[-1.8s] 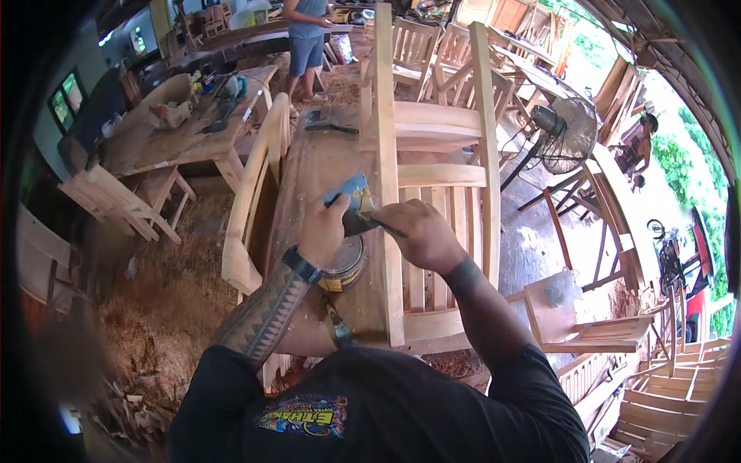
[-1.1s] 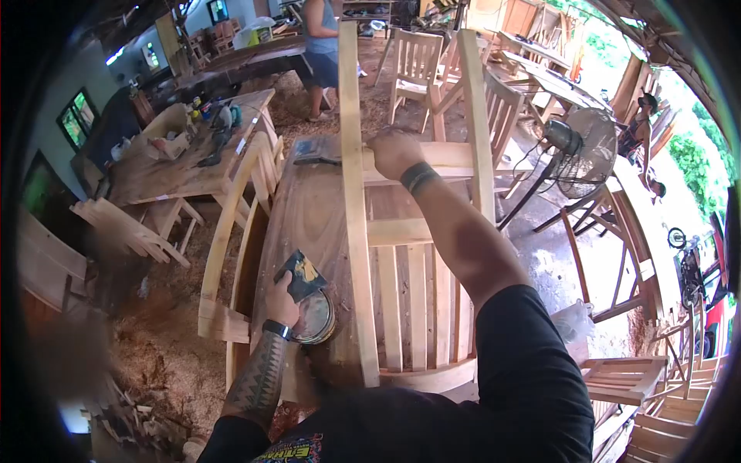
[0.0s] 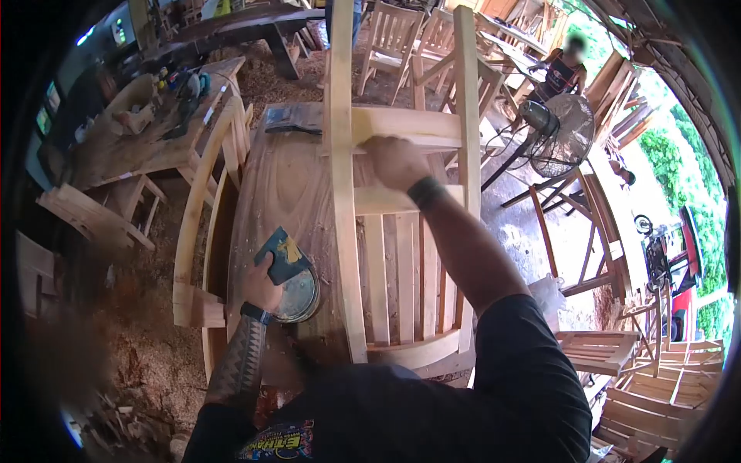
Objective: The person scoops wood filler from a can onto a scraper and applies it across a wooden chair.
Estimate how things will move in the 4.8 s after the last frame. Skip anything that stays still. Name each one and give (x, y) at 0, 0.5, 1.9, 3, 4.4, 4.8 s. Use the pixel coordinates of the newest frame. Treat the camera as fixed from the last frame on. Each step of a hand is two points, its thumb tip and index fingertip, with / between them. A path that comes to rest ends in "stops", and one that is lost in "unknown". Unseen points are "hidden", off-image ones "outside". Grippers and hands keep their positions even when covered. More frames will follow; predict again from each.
blue scraper with yellow filler: (282, 256) (281, 255) (281, 253) (279, 252) (263, 251) (266, 250)
dark blue scraper blade: (364, 146) (357, 116) (382, 125) (380, 143) (377, 135) (423, 141)
left hand: (277, 273)/(272, 257) (267, 258)/(273, 250) (264, 252)/(271, 245) (261, 250)/(270, 243) (246, 253)/(256, 244) (249, 251)/(258, 243)
right hand: (373, 156)/(364, 147) (364, 123)/(356, 120) (387, 131)/(377, 125) (395, 142)/(379, 147) (381, 126)/(377, 128) (430, 136)/(419, 139)

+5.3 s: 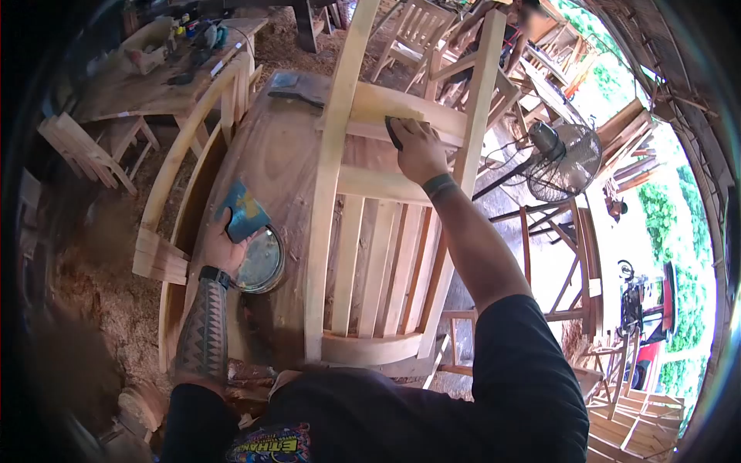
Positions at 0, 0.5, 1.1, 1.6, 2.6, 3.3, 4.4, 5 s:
blue scraper with yellow filler: (243, 212) (248, 211) (259, 215) (308, 157) (310, 163) (316, 168) (312, 163) (309, 165)
dark blue scraper blade: (394, 131) (423, 112) (476, 142) (459, 129) (433, 111) (463, 131) (462, 129) (399, 109)
left hand: (224, 208)/(240, 202) (228, 207)/(242, 200) (248, 208)/(258, 202) (287, 146)/(303, 138) (292, 152)/(305, 147) stops
right hand: (407, 144)/(394, 122) (423, 120)/(419, 111) (474, 132)/(478, 130) (459, 124)/(468, 124) (430, 113)/(435, 111) (459, 122)/(461, 122) (460, 121)/(461, 120) (400, 110)/(401, 110)

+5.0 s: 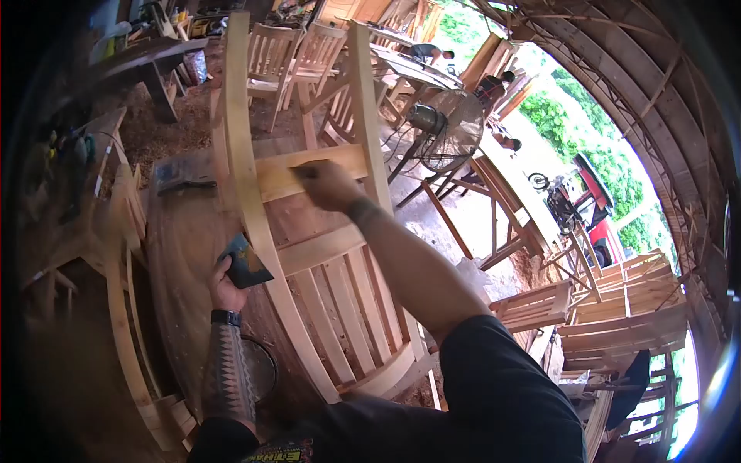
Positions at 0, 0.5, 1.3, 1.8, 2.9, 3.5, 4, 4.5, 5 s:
dark blue scraper blade: (303, 172) (374, 168) (295, 176) (376, 164) (286, 176) (276, 181) (311, 161) (298, 163) (270, 174)
right hand: (306, 174)/(304, 172) (364, 170)/(369, 164) (295, 187)/(297, 181) (375, 160)/(372, 157) (294, 184)/(280, 177) (291, 188)/(274, 170) (311, 170)/(307, 162) (308, 173)/(293, 165) (286, 176)/(268, 172)

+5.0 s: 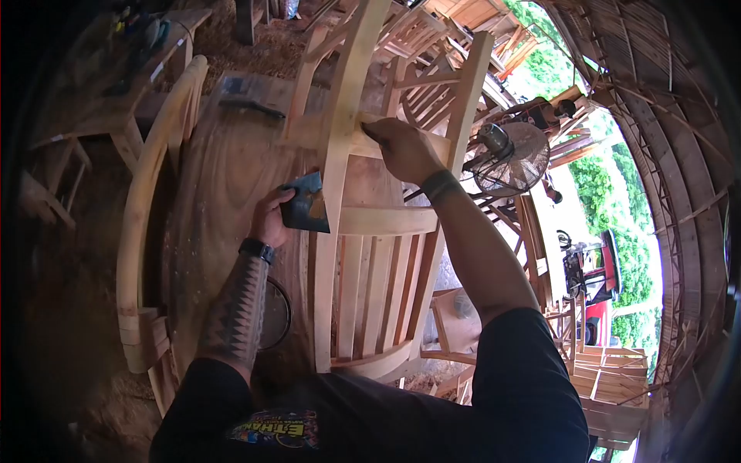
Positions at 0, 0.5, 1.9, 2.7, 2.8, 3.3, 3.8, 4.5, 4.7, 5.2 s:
blue scraper with yellow filler: (304, 204) (305, 204) (368, 245) (413, 343) (419, 337) (482, 336) (494, 333) (531, 315) (543, 302) (552, 285)
dark blue scraper blade: (370, 131) (391, 157) (434, 232) (424, 361) (434, 358) (457, 330) (518, 351) (569, 306) (571, 286) (557, 275)
left hand: (289, 189)/(304, 180) (288, 190)/(305, 180) (343, 237)/(365, 214) (421, 353)/(427, 324) (426, 348)/(432, 321) (484, 340)/(479, 322) (487, 346)/(499, 321) (528, 324)/(533, 308) (542, 305)/(542, 293) (553, 287)/(551, 276)
right hand: (386, 140)/(369, 127) (404, 161)/(388, 152) (440, 253)/(443, 219) (439, 364)/(452, 337) (447, 362)/(460, 336) (465, 335)/(456, 324) (527, 342)/(518, 340) (574, 309)/(572, 294) (566, 294)/(575, 288) (553, 286)/(559, 278)

